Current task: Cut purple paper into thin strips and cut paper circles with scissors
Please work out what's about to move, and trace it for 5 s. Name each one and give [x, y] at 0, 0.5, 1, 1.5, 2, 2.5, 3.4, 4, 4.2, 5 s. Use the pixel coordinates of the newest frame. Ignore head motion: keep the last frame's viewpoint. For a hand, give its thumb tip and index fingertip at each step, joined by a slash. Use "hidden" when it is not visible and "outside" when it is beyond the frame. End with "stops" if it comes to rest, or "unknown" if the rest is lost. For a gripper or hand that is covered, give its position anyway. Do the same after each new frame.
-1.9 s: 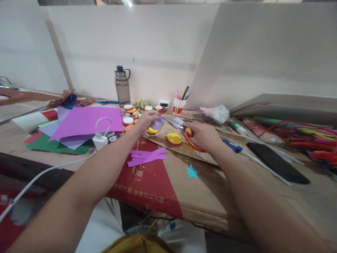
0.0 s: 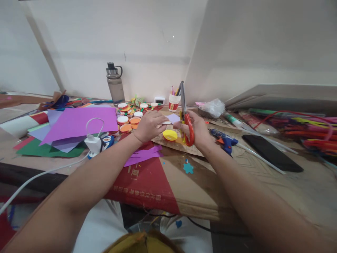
red and yellow handled scissors: [186, 117] [197, 123] [193, 119] [192, 117] [189, 118] [186, 125] [182, 136] [179, 144] stops
round lid with lavender paper circle: [166, 123] [166, 124] [167, 122] [168, 123] [172, 124] [172, 125] [159, 117] [159, 116] [156, 113] [163, 119]
red lid with yellow paper circle: [170, 134] [170, 134] [170, 134] [170, 134] [170, 134] [170, 134] [170, 134] [169, 135] [172, 124] [174, 118]
left hand: [165, 125]/[168, 124] [167, 126]/[169, 124] [167, 126]/[170, 123] [170, 118]/[169, 119] [173, 120]/[169, 121] [174, 125]/[173, 125] [162, 117]/[157, 117] [162, 116]/[160, 116] [159, 112]/[157, 111] [167, 118]/[165, 116]
right hand: [173, 123]/[176, 113] [172, 124]/[175, 111] [174, 121]/[178, 105] [172, 121]/[178, 109] [172, 123]/[178, 113] [172, 126]/[179, 117] [186, 136]/[185, 132] [168, 141]/[167, 130] [172, 120]/[167, 122] [169, 123]/[172, 114]

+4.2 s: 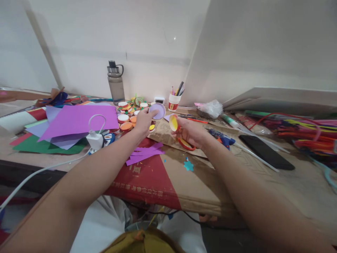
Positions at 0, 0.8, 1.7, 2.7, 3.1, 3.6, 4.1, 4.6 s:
round lid with lavender paper circle: [157, 112] [164, 118] [170, 119] [170, 117] [172, 115] [173, 113] hidden hidden
red lid with yellow paper circle: [173, 123] [176, 116] [176, 120] [175, 120] [171, 117] [175, 119] stops
left hand: [160, 110]/[158, 110] [168, 117]/[166, 115] [170, 113]/[174, 112] [178, 120]/[177, 112] [170, 117]/[173, 110] [177, 122]/[176, 114] [175, 118]/[176, 114] [174, 117]/[176, 118]
right hand: [173, 119]/[168, 121] [170, 122]/[173, 112] [169, 126]/[176, 111] [172, 125]/[175, 110] [185, 109]/[179, 114] [178, 119]/[176, 114] [177, 120]/[177, 117] [175, 121]/[178, 121]

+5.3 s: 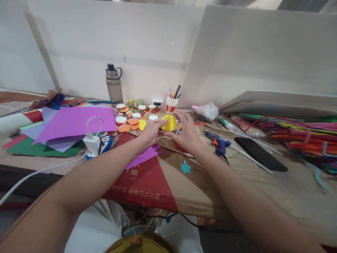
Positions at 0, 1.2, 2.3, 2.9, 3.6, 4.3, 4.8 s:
red and yellow handled scissors: [180, 145] [180, 145] [180, 145] [180, 145] [177, 135] [175, 123] [169, 129]
red lid with yellow paper circle: [169, 124] [172, 122] [175, 122] [174, 121] [161, 114] [149, 109] [149, 109]
left hand: [168, 119]/[169, 121] [168, 117]/[172, 119] [171, 119]/[171, 113] [174, 121]/[178, 116] [159, 106]/[163, 114] [145, 100]/[152, 104] [145, 99]/[152, 103]
right hand: [166, 132]/[171, 112] [169, 130]/[172, 114] [172, 130]/[174, 111] [169, 125]/[173, 114] [178, 142]/[180, 138] [169, 129]/[169, 123] [164, 135]/[171, 140]

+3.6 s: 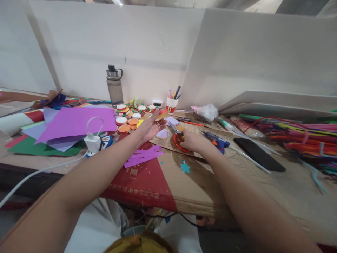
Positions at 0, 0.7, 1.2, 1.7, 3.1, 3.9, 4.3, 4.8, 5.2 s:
red and yellow handled scissors: [177, 135] [177, 123] [170, 129] [171, 129] [169, 129] stops
red lid with yellow paper circle: [161, 115] [149, 109] [149, 110] [152, 110] stops
left hand: [159, 107]/[163, 114] [145, 101]/[152, 104] [145, 100]/[152, 103] [149, 103]/[153, 105] stops
right hand: [178, 143]/[179, 138] [168, 129]/[168, 124] [164, 135]/[170, 141] [165, 133]/[171, 139] [161, 135]/[169, 139] [162, 134]/[168, 139] [161, 134]/[168, 139] [161, 134]/[168, 139] [163, 133]/[171, 140]

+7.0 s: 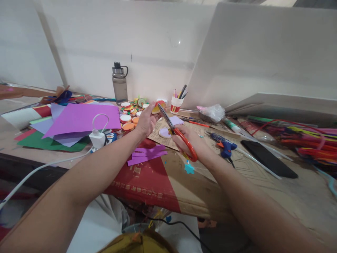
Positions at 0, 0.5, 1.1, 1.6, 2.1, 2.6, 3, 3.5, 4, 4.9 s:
red and yellow handled scissors: [174, 129] [174, 132] [178, 128] [178, 128] [177, 128] [177, 128] [177, 128] [174, 128] [186, 124] [185, 124]
left hand: [155, 99]/[161, 103] [154, 100]/[160, 104] [154, 101]/[159, 103] [155, 101]/[160, 102] [154, 100]/[160, 102] [154, 101]/[160, 103] [154, 100]/[160, 102] [150, 98]/[158, 103] [150, 98]/[156, 112] [155, 99]/[157, 113]
right hand: [172, 139]/[171, 138] [169, 138]/[174, 141] [170, 132]/[178, 142] [171, 133]/[175, 140] [170, 133]/[179, 145] [172, 134]/[177, 142] [173, 133]/[178, 141] [169, 132]/[170, 138] [188, 127]/[185, 119] [187, 128]/[183, 118]

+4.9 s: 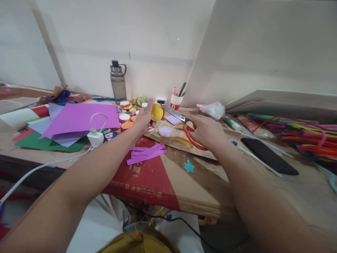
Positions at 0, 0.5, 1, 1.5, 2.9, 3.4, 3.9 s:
red and yellow handled scissors: [185, 122] [185, 123] [185, 124] [184, 124] [184, 125] [187, 124] [190, 116]
red lid with yellow paper circle: [157, 112] [157, 112] [158, 113] [156, 114] [155, 114] [159, 115] [170, 124]
left hand: [154, 98]/[156, 111] [154, 95]/[156, 108] [154, 94]/[158, 107] [155, 96]/[155, 107] [156, 99]/[157, 108] [159, 100]/[162, 110] [176, 114]/[176, 120]
right hand: [187, 126]/[183, 116] [188, 126]/[183, 116] [188, 127]/[182, 120] [187, 127]/[183, 120] [189, 128]/[183, 123] [184, 126]/[182, 120] [178, 120]/[181, 114]

